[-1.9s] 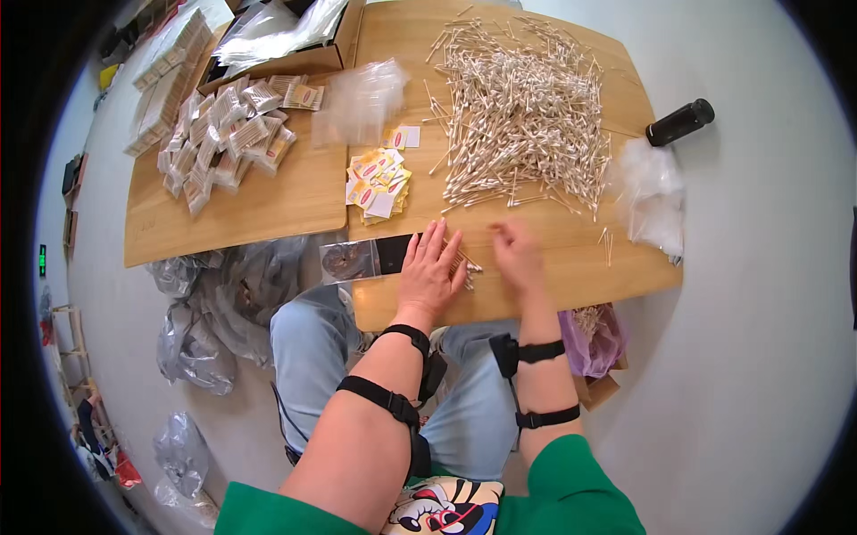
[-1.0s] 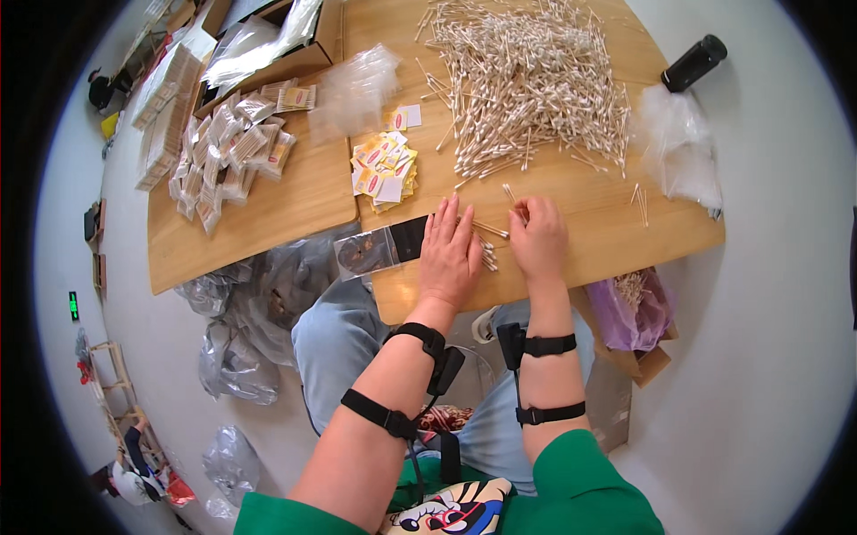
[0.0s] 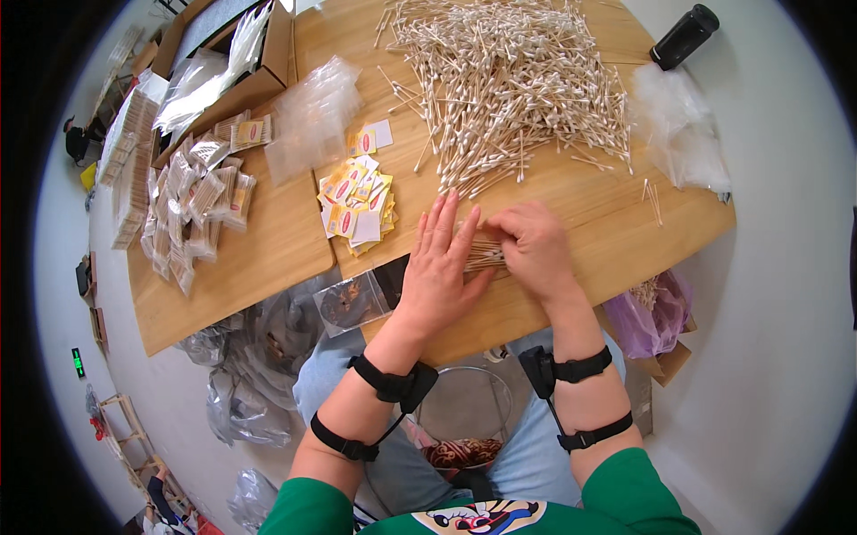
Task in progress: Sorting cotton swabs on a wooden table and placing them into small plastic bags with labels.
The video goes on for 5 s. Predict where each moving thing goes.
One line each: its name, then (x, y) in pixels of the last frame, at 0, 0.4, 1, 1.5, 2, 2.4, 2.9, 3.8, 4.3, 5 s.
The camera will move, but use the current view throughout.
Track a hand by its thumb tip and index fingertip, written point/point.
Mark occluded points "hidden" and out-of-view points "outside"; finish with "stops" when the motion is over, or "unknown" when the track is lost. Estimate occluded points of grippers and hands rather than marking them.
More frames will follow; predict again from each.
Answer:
left hand: (487, 270)/(477, 207) (446, 243)/(438, 196) (484, 300)/(482, 245) unknown
right hand: (502, 231)/(493, 224) (515, 222)/(505, 203) (547, 209)/(522, 196) (541, 209)/(518, 197) (536, 209)/(515, 201) (536, 209)/(515, 203) (536, 206)/(513, 202) (525, 209)/(504, 193) (524, 220)/(518, 242) (511, 244)/(514, 258)

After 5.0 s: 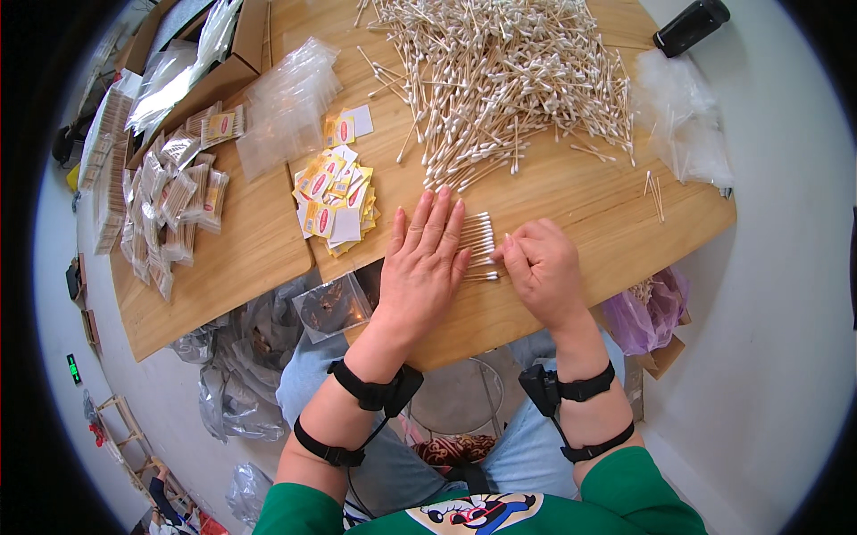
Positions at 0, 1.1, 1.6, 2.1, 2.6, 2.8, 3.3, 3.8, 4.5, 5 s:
bunch of cotton swabs: (467, 247) (470, 251) (468, 252) (470, 253) (470, 255) (472, 256) (468, 253) (407, 276) (382, 279) (379, 284)
small clear plastic bag: (332, 308) (332, 308) (332, 308) (332, 308) (332, 308) (332, 308) (332, 308) (311, 305) stops
right hand: (504, 241)/(507, 256) (502, 231)/(508, 245) (500, 226)/(505, 240) (500, 223)/(504, 234) (496, 224)/(498, 226) (489, 226)/(489, 215) (478, 271)/(481, 220) (431, 291)/(417, 241) (394, 299)/(377, 253) (386, 315)/(385, 252)

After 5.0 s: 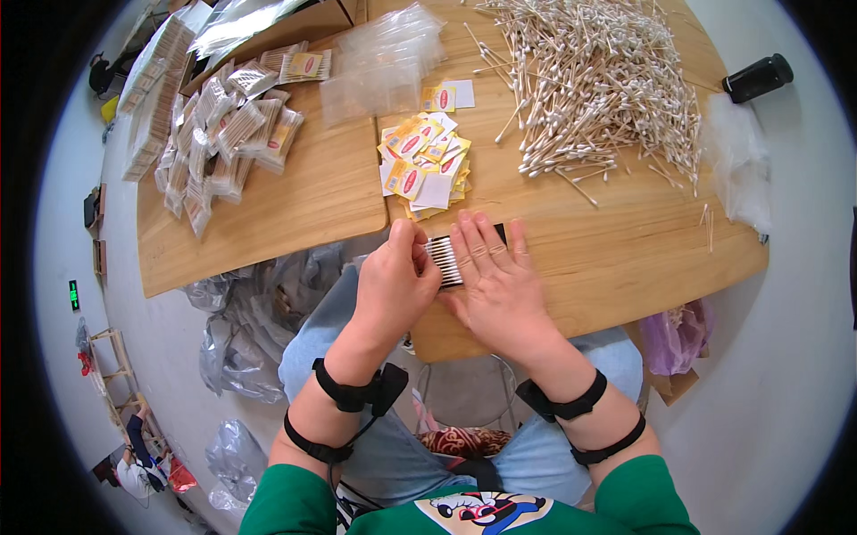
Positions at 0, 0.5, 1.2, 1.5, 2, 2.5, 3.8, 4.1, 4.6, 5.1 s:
bunch of cotton swabs: (446, 259) (431, 262) (410, 266) stops
small clear plastic bag: (374, 270) (369, 269) (394, 272) stops
bunch of cotton swabs: hidden hidden (530, 227) (532, 220) (534, 218) (535, 233) (557, 248) (555, 243) (549, 248) (543, 249)
left hand: (429, 258)/(417, 244) (435, 238)/(429, 226) (507, 227)/(524, 199) (505, 226)/(525, 194) (507, 233)/(515, 215) (505, 248)/(512, 236) (536, 238)/(556, 204) (532, 238)/(549, 210) (523, 256)/(544, 231) (511, 228)/(524, 209)
right hand: (445, 293)/(457, 229) (540, 224)/(561, 193) (582, 199)/(591, 180) (559, 217)/(567, 207) (581, 207)/(587, 206) (623, 199)/(628, 200) (598, 225)/(598, 216) (607, 234)/(611, 225) (616, 235)/(622, 230) (577, 228)/(583, 224)

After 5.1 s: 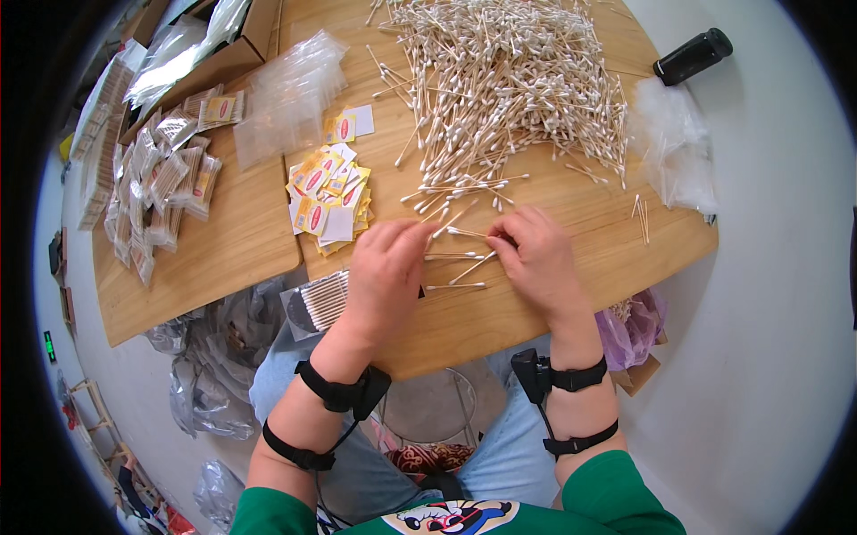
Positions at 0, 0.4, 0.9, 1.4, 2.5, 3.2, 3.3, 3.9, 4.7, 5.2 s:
left hand: (424, 250)/(434, 229) (427, 246)/(428, 222) (418, 241)/(420, 222) (415, 236)/(420, 225) (435, 249)/(431, 245) (431, 234)/(441, 204) (430, 235)/(440, 205) (415, 227)/(424, 197) (414, 236)/(429, 211) (421, 240)/(435, 221)
right hand: (495, 240)/(501, 235) (479, 240)/(481, 229) (463, 256)/(467, 251) (483, 253)/(485, 246) (510, 210)/(517, 206) (508, 207)/(512, 195) (505, 209)/(509, 197) (513, 223)/(514, 217) (532, 210)/(530, 200) (534, 210)/(536, 200)

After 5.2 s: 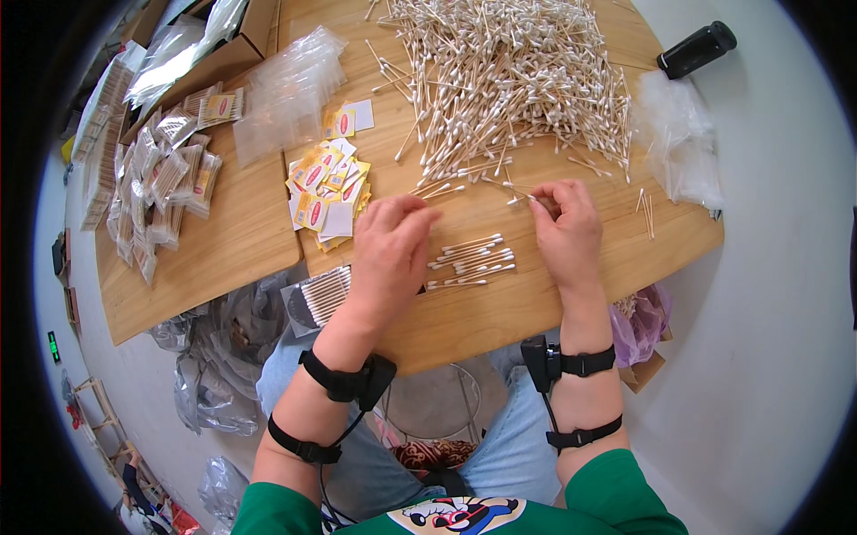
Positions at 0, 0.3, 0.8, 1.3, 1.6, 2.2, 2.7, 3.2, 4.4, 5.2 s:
bunch of cotton swabs: (471, 261) (471, 261) (471, 261) (480, 259) (458, 265) (453, 266) (457, 260) (449, 263) stops
yellow paper label: hidden hidden hidden hidden hidden hidden hidden hidden (356, 234) (369, 273)
left hand: (422, 234)/(436, 215) (413, 217)/(413, 201) (416, 218)/(409, 214) (463, 256)/(467, 241) (415, 245)/(440, 214) (423, 316)/(458, 245) (463, 274)/(450, 216) (397, 233)/(384, 203) (345, 251)/(340, 241) (345, 296)/(332, 307)
right hand: (537, 204)/(539, 194) (538, 198)/(544, 196) (543, 193)/(552, 188) (509, 216)/(493, 210) (499, 238)/(473, 221) (528, 221)/(494, 203) (503, 229)/(477, 207) (517, 221)/(497, 195) (370, 266)/(363, 239) (384, 283)/(381, 270)

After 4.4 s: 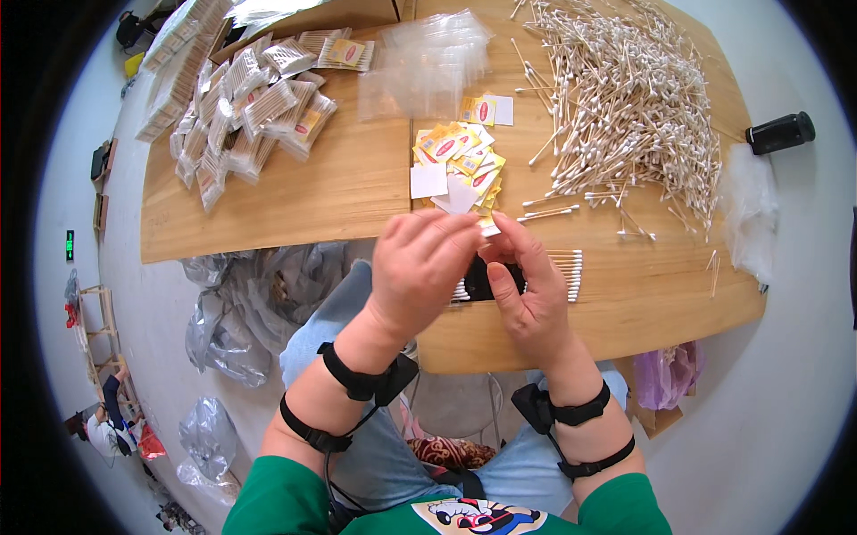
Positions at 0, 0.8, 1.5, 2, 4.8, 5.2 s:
yellow paper label: (486, 225) (474, 265) (449, 276) (443, 274) (431, 276) (431, 276)
left hand: (465, 238)/(466, 226) (443, 281)/(424, 289) (433, 269)/(420, 285) (428, 268)/(425, 289) unknown
right hand: (494, 259)/(494, 231) (487, 278)/(488, 265) (469, 281)/(468, 254) (459, 277)/(455, 255) (594, 286)/(585, 271) (593, 285)/(584, 266)

